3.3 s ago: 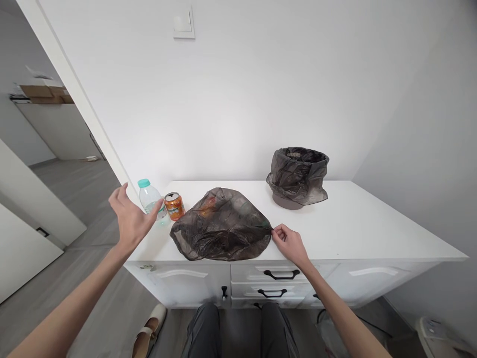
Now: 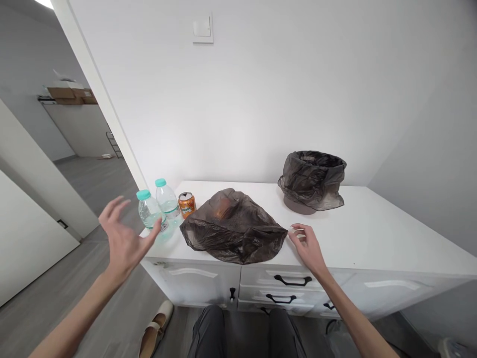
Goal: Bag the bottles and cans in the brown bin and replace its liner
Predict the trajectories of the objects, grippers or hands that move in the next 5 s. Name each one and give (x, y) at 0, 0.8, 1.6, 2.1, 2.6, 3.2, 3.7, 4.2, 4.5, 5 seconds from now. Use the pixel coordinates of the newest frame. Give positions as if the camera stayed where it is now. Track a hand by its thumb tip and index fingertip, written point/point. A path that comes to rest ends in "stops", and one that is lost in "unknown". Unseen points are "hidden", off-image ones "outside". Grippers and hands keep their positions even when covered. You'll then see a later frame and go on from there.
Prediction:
orange soda can: (222, 208) (224, 214) (169, 258) (174, 236) (185, 218) stops
loose dark plastic trash bag: (233, 228) (240, 223) (236, 228) (235, 227) (234, 229) (235, 231) (262, 248) (263, 255) (264, 242) (263, 247)
right hand: (290, 232)/(291, 231) (255, 254)/(249, 245) (257, 243)/(254, 246) (256, 244)/(254, 247) (257, 243)/(254, 247) (259, 247)/(257, 251) unknown

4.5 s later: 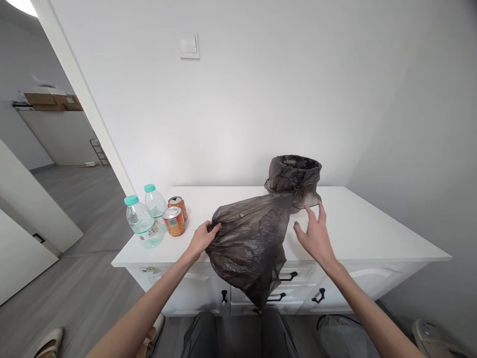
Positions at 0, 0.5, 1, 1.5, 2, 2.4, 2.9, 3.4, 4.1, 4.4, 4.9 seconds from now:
loose dark plastic trash bag: (251, 242) (251, 247) (264, 245) (247, 244) (247, 243) (249, 232) (239, 232) (243, 239) (240, 241) (241, 242) (236, 236)
left hand: (224, 223)/(220, 227) (225, 248)/(230, 236) (236, 248)/(239, 233) (213, 267)/(219, 246) (209, 243)/(209, 244) (222, 245)/(227, 228) (210, 260)/(215, 239) (214, 265)/(229, 244) (241, 264)/(239, 242) (230, 242)/(226, 223) (243, 243)/(245, 230)
right hand: (292, 222)/(295, 205) (246, 242)/(251, 232) (240, 255)/(242, 237) (269, 285)/(253, 254) (264, 229)/(265, 233) (231, 235)/(229, 219) (251, 223)/(250, 216) (232, 267)/(226, 248) (257, 261)/(247, 250) (254, 240)/(255, 243) (253, 227)/(254, 221)

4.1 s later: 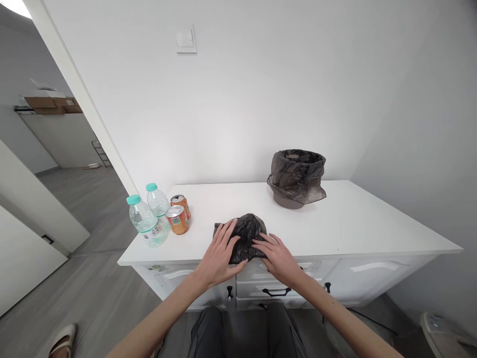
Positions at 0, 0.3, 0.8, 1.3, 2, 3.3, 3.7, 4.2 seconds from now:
loose dark plastic trash bag: (243, 238) (244, 238) (239, 233) (240, 234) (251, 231) (316, 224) stops
left hand: (244, 260)/(242, 238) (233, 239)/(229, 219) (246, 240)/(248, 226) (234, 239)/(238, 226) (210, 233)/(213, 226) (216, 236)/(218, 226) stops
right hand: (260, 257)/(250, 246) (257, 236)/(258, 239) (256, 223)/(256, 217) (245, 230)/(244, 221) (238, 235)/(239, 224) (255, 242)/(256, 225) (254, 243)/(254, 228) (286, 174)/(288, 160)

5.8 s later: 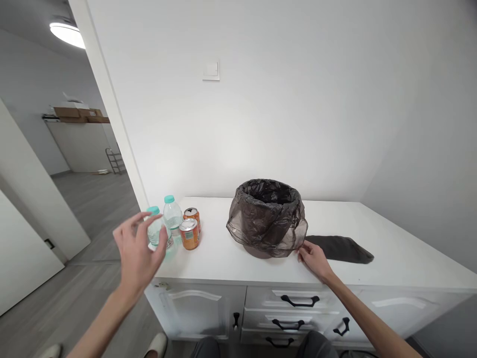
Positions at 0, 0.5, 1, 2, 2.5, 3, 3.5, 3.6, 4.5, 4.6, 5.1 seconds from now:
orange soda can: (189, 234) (189, 234) (189, 234) (189, 234) (189, 234) (189, 234) (189, 234) (189, 234) (206, 220) (216, 193) (273, 196)
clear bottle with teal cap: (158, 231) (199, 206) (264, 167) (251, 197) hidden hidden hidden hidden hidden hidden hidden

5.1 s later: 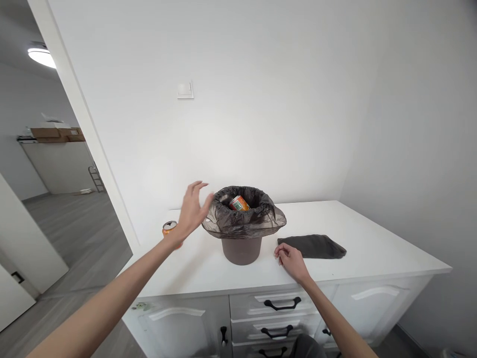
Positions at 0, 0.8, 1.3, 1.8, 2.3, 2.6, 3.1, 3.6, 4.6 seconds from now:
orange soda can: (169, 230) (185, 201) (246, 205) stops
left hand: (214, 197)/(211, 183) (185, 196)/(177, 188) (230, 185)/(225, 176) (199, 251)/(195, 242) (200, 255)/(196, 243) stops

